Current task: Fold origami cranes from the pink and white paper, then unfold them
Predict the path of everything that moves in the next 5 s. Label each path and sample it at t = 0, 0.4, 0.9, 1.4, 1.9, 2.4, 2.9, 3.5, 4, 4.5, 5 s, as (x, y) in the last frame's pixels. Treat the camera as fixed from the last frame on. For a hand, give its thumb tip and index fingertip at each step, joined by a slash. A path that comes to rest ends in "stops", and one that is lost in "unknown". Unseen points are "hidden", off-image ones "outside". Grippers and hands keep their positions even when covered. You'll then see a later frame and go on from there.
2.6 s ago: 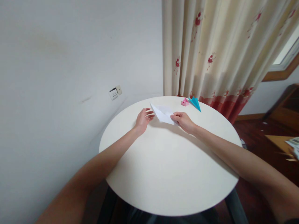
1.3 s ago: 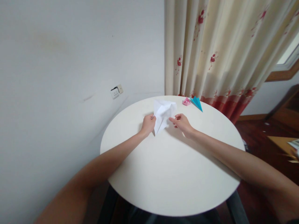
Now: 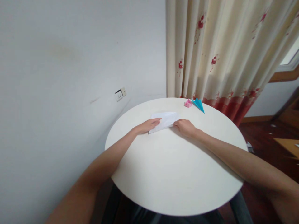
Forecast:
white paper sheet: (164, 121) (174, 117) (155, 119) (145, 125) (130, 120) (133, 120) stops
pink origami paper: (188, 104) (188, 104) (188, 104) (188, 104) (187, 102) (164, 112) (164, 117) (167, 119) (166, 120) (171, 121) (164, 115)
left hand: (160, 123)/(163, 120) (161, 123)/(162, 113) (146, 112)/(145, 110) (158, 123)/(156, 118) (147, 112)/(147, 108) (162, 115)/(163, 112) (162, 118)/(165, 117) (164, 116)/(163, 117) (163, 114)/(161, 116) (168, 119)/(166, 121) (156, 111)/(154, 114)

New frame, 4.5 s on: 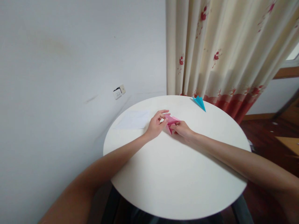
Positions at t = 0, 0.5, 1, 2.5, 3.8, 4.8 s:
pink origami paper: (171, 122) (164, 116) (161, 116) (169, 121) (169, 119) (168, 127)
left hand: (169, 119)/(166, 121) (155, 111)/(154, 113) (152, 110)/(152, 111) (168, 121)/(169, 122) (166, 117)/(163, 119) (167, 120)/(163, 109)
right hand: (169, 126)/(171, 129) (170, 124)/(172, 126) (176, 120)/(176, 120) (172, 125)/(174, 129) (175, 118)/(174, 118) (171, 122)/(175, 127)

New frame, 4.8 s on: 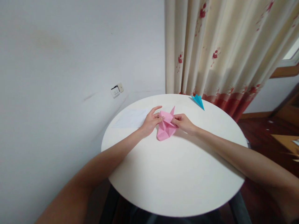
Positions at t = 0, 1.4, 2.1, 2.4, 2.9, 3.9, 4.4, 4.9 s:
pink origami paper: (166, 125) (171, 124) (170, 116) (172, 116) (168, 119) (161, 117) (164, 118) (164, 119)
left hand: (165, 118)/(162, 107) (164, 121)/(164, 111) (157, 110)/(156, 112) (165, 120)/(168, 115) (159, 114)/(161, 110) (145, 103)/(144, 107) (152, 109)/(151, 111) (151, 109)/(151, 111)
right hand: (170, 121)/(173, 125) (173, 116)/(176, 122) (182, 107)/(181, 111) (181, 107)/(181, 112) (181, 111)/(177, 111) (177, 116)/(174, 112) (174, 117)/(170, 112) unknown

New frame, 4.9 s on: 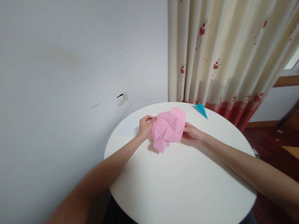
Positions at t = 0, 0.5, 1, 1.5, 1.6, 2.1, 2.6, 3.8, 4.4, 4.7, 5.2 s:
pink origami paper: (168, 128) (153, 121) (132, 123) (135, 125) (134, 126) (135, 124) stops
blue origami paper: (201, 110) (201, 110) (201, 110) (201, 110) (201, 110) (201, 110) (198, 105) (170, 114) (172, 115) (176, 115) (172, 113)
left hand: (156, 118)/(156, 120) (135, 116)/(134, 115) (116, 127)/(115, 125) (137, 123)/(138, 119) (140, 125)/(141, 120) (136, 120)/(137, 117) (140, 113)/(140, 108) (170, 119)/(169, 118) (167, 117)/(165, 116) (165, 116)/(165, 114) (165, 118)/(167, 119)

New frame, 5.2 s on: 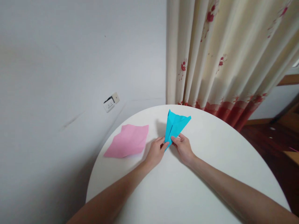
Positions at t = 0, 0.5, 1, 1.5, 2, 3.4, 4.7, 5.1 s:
blue origami paper: (175, 126) (172, 129) (169, 126) (171, 126) (172, 124) (170, 129) (129, 136) (132, 141)
left hand: (169, 143)/(172, 143) (165, 141)/(167, 142) (160, 136)/(158, 137) (157, 135)/(156, 139) (156, 135)/(155, 138) (165, 141)/(164, 133) (138, 147)/(141, 140) (143, 142)/(139, 136)

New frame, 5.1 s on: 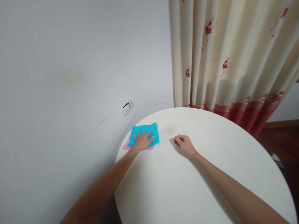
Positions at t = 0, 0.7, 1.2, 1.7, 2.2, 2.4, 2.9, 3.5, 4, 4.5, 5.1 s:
blue origami paper: (144, 135) (139, 132) (139, 132) (139, 132) (139, 132) (139, 132) (139, 132) (172, 129) (172, 129) (173, 133) (180, 141)
left hand: (153, 137)/(150, 132) (150, 131)/(147, 126) (176, 145)/(176, 137) (173, 145)/(175, 139) (160, 133)/(160, 126) (156, 134)/(150, 126) (151, 130)/(151, 127) (156, 127)/(163, 123) (157, 128)/(162, 127) (162, 130)/(164, 126) (176, 148)/(182, 144)
right hand: (175, 137)/(174, 144) (182, 138)/(178, 136) (186, 141)/(185, 137) (184, 142)/(183, 135) (182, 140)/(181, 135) (182, 140)/(181, 132) (180, 145)/(179, 133) (190, 129)/(190, 125) (190, 133)/(192, 129) (177, 150)/(172, 146) (198, 133)/(192, 132)

